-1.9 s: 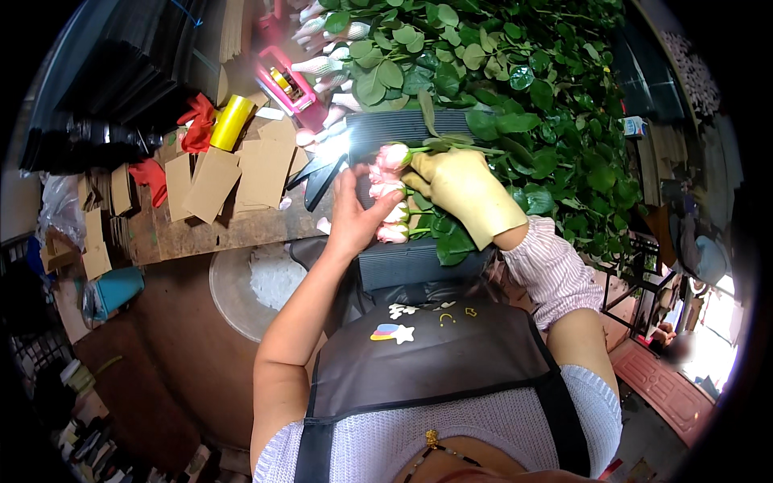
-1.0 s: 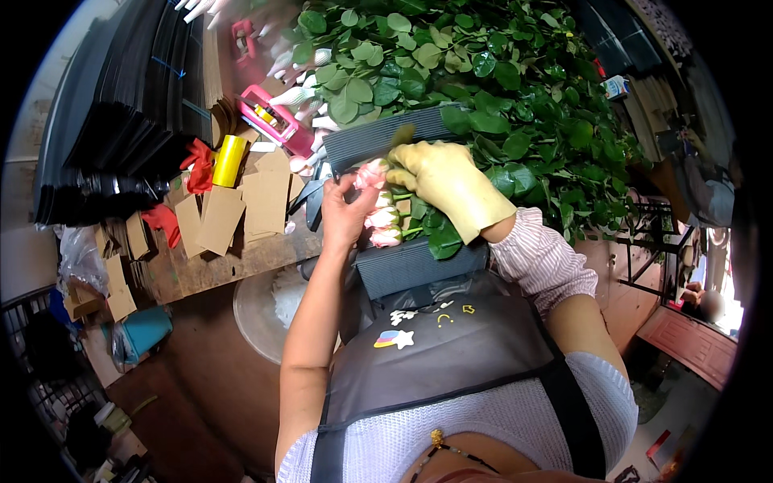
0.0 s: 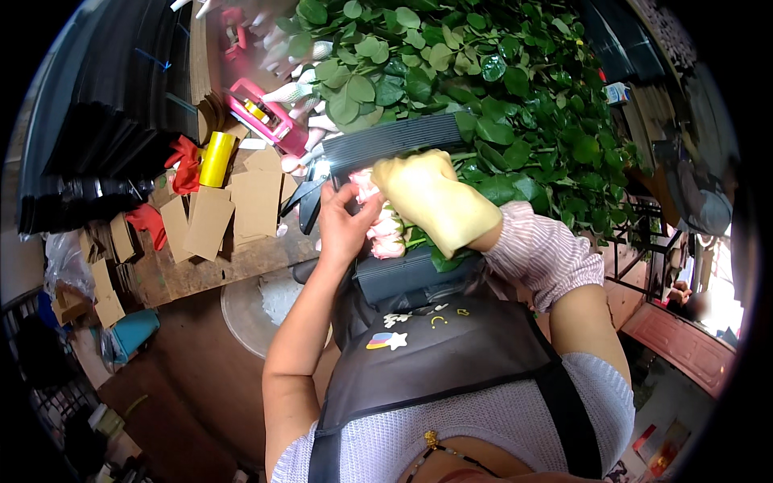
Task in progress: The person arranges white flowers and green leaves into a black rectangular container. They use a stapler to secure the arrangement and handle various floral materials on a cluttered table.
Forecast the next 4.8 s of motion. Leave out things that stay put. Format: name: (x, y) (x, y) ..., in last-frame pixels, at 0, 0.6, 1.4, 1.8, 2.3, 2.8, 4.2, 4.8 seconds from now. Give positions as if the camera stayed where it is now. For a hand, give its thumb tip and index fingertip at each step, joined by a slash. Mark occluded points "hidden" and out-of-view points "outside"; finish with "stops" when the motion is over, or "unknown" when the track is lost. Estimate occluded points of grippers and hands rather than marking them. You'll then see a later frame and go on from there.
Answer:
black plier stapler: (306, 199) (306, 199) (306, 199) (306, 199) (306, 199) (306, 199) (309, 196) (335, 216)
black corrugated wrapper: (405, 210) (405, 210) (405, 210) (405, 210) (405, 210) (402, 195) (409, 194) (408, 195)
brown cardboard rectangle: (255, 203) (255, 203) (407, 195) (400, 205) (393, 206) (390, 174) hidden hidden
pale pink rose: (365, 184) (371, 180) (380, 176) hidden hidden hidden hidden hidden
left hand: (380, 199)/(365, 195) (390, 195)/(382, 180) (393, 191)/(379, 178) (381, 211)/(371, 191) (398, 245)/(384, 162) (383, 197)/(380, 158) (328, 214)/(314, 201) (336, 250)/(331, 218)
right hand: (410, 209)/(398, 184) (344, 213)/(348, 199) (418, 164)/(420, 175) (412, 177)/(417, 189) (452, 271)/(474, 279) (423, 228)/(412, 193) (430, 211)/(401, 181) (434, 213)/(404, 185)

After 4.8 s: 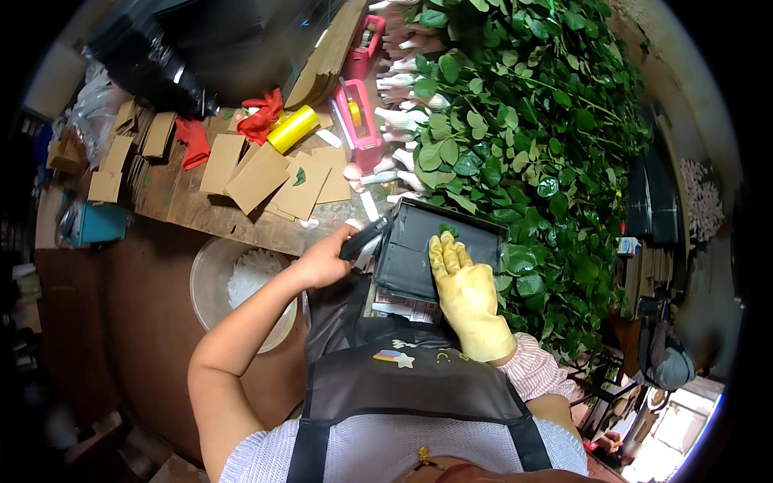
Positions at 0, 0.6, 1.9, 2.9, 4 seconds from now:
black plier stapler: (366, 237) (370, 244) (369, 251) (429, 287) (485, 305)
left hand: (351, 266)/(359, 238) (352, 267)/(356, 244) (348, 254)/(346, 250) (441, 322)/(439, 274) (489, 329)/(463, 336)
right hand: (449, 274)/(436, 241) (450, 268)/(435, 235) (463, 269)/(445, 236) (436, 343)/(465, 293) (559, 333)/(582, 300)

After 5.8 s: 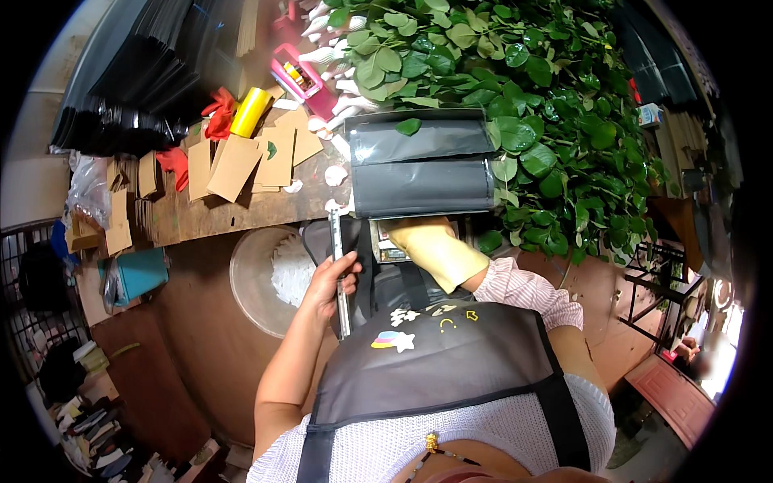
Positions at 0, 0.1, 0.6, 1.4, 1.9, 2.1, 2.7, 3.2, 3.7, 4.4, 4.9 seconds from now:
black plier stapler: (339, 268) (350, 263) (357, 267) (361, 262) (365, 259) (365, 258) (367, 252) (366, 254) stops
red and white staple box: hidden hidden (378, 272) (395, 257) (399, 260) (406, 254) (407, 253) (429, 250) (442, 254) hidden hidden
left hand: (352, 252)/(348, 260) (364, 250)/(361, 254) (369, 252)/(370, 255) (374, 249)/(373, 249) (382, 253)/(375, 252) (387, 260)/(375, 254) (390, 263)/(378, 251) (387, 263)/(379, 252) (383, 257)/(383, 247) stops
right hand: (392, 232)/(383, 220) (402, 227)/(396, 214) (394, 275)/(375, 261) (416, 253)/(392, 244) (426, 256)/(400, 247) (429, 251)/(413, 245) (425, 249)/(415, 252) (449, 243)/(439, 254) (457, 249)/(446, 252) (417, 256)/(412, 239) (407, 244)/(400, 232)

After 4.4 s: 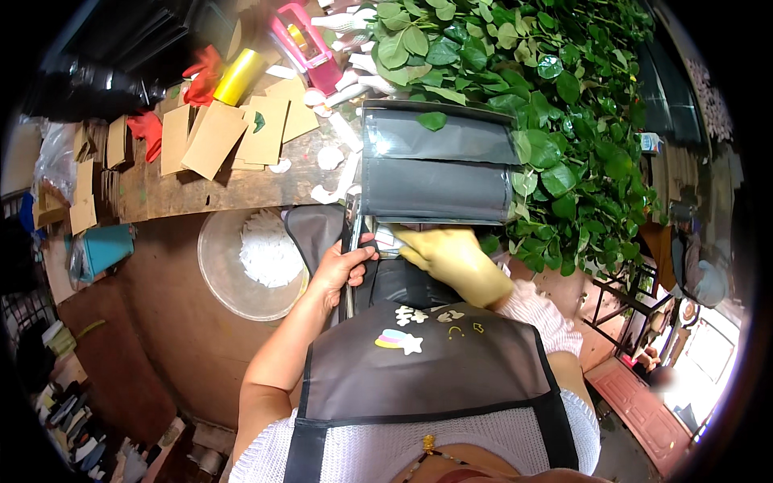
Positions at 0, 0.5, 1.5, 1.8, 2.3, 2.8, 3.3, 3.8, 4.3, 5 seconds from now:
black plier stapler: (353, 251) (355, 251) (354, 251) (353, 254) (341, 257) (346, 268) (357, 264) stops
white inner tray of staple box: (388, 242) (386, 245) (394, 252) (421, 260) (499, 256) hidden hidden hidden hidden hidden
left hand: (371, 250)/(371, 237) (373, 250)/(375, 238) (371, 245)/(372, 247) (370, 245)/(370, 246) (346, 246)/(359, 255) (346, 258)/(357, 270) (369, 258)/(371, 257) (378, 271)/(379, 261) (376, 267)/(380, 261) (377, 264)/(375, 269)
right hand: (410, 254)/(406, 235) (403, 242)/(396, 229) (420, 248)/(412, 249) (455, 272)/(439, 262) (521, 277)/(513, 270) (393, 239)/(392, 209) (412, 237)/(414, 222) (388, 260)/(381, 258) (404, 256)/(397, 246) (400, 266)/(389, 253)

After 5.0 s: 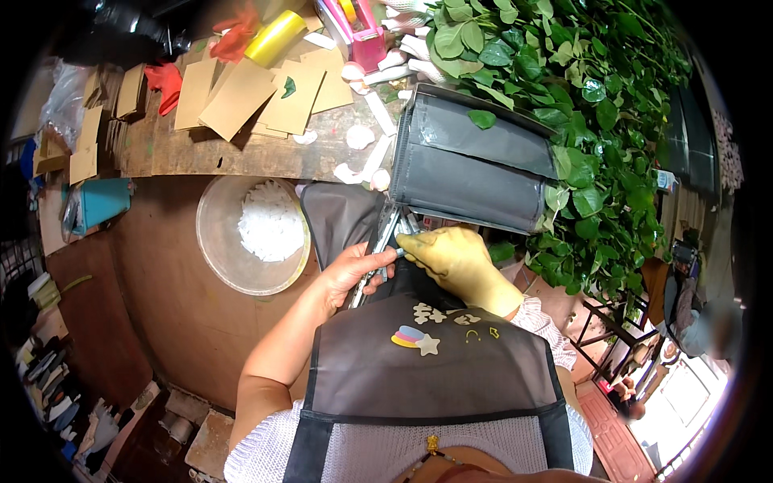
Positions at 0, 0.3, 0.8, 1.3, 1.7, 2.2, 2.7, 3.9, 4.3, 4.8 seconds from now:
black plier stapler: (377, 252) (376, 252) (372, 253) (375, 258) (336, 243) (350, 245) (368, 252) (366, 249) stops
strip of staples: (400, 252) (400, 261) (391, 230) (389, 233) hidden hidden hidden hidden hidden hidden
strip of staples: (383, 279) (379, 285) (373, 295) (363, 273) (355, 254) (384, 247) (374, 252) (379, 244) hidden hidden
left hand: (392, 253)/(389, 258) (391, 267)/(389, 266) (382, 283)/(381, 281) (387, 283)/(386, 282) (356, 237)/(357, 239) (370, 250)/(366, 253) (381, 273)/(378, 274) (356, 229)/(382, 247) (356, 231)/(380, 255) (351, 233)/(375, 255)
right hand: (416, 258)/(407, 244) (415, 262)/(413, 239) (404, 239)/(407, 226) (396, 239)/(404, 227) (386, 273)/(392, 243) (397, 256)/(402, 247) (387, 261)/(392, 255) (391, 255)/(389, 244) (389, 243)/(386, 235) (358, 265)/(379, 236)

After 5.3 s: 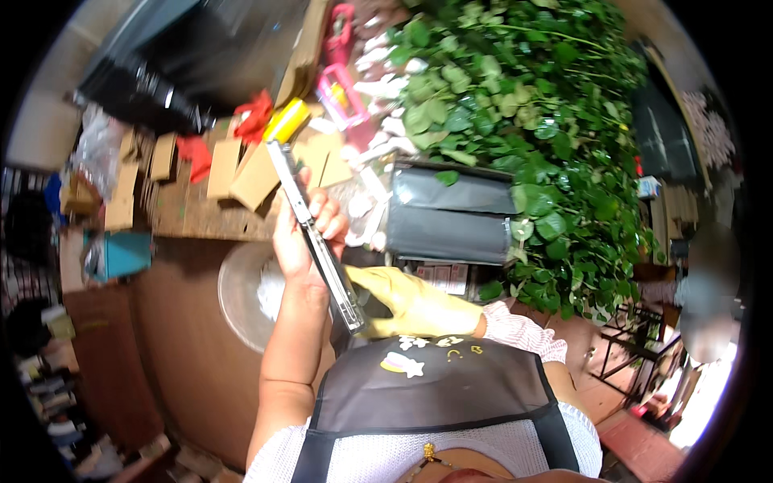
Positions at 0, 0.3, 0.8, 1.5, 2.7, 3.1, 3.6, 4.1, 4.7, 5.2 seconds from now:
black plier stapler: (316, 239) (417, 243) (422, 250) (525, 225) (501, 250) (524, 236) (320, 238) (365, 268) (377, 234) (369, 178)
left hand: (282, 191)/(308, 168) (340, 185)/(368, 180) (422, 281)/(423, 248) (454, 259)/(475, 186) (461, 254)/(478, 213) (467, 307)/(462, 224) (341, 270)/(330, 237) (341, 270)/(346, 247) (356, 238)/(358, 231) (356, 163)/(359, 157)
right hand: (365, 331)/(346, 275) (480, 275)/(398, 256) (453, 316)/(491, 193) (503, 243)/(518, 221) (502, 273)/(514, 253) (512, 269)/(528, 230) (491, 222)/(477, 193) (518, 226)/(526, 187) (498, 231)/(498, 192) (504, 227)/(506, 193)

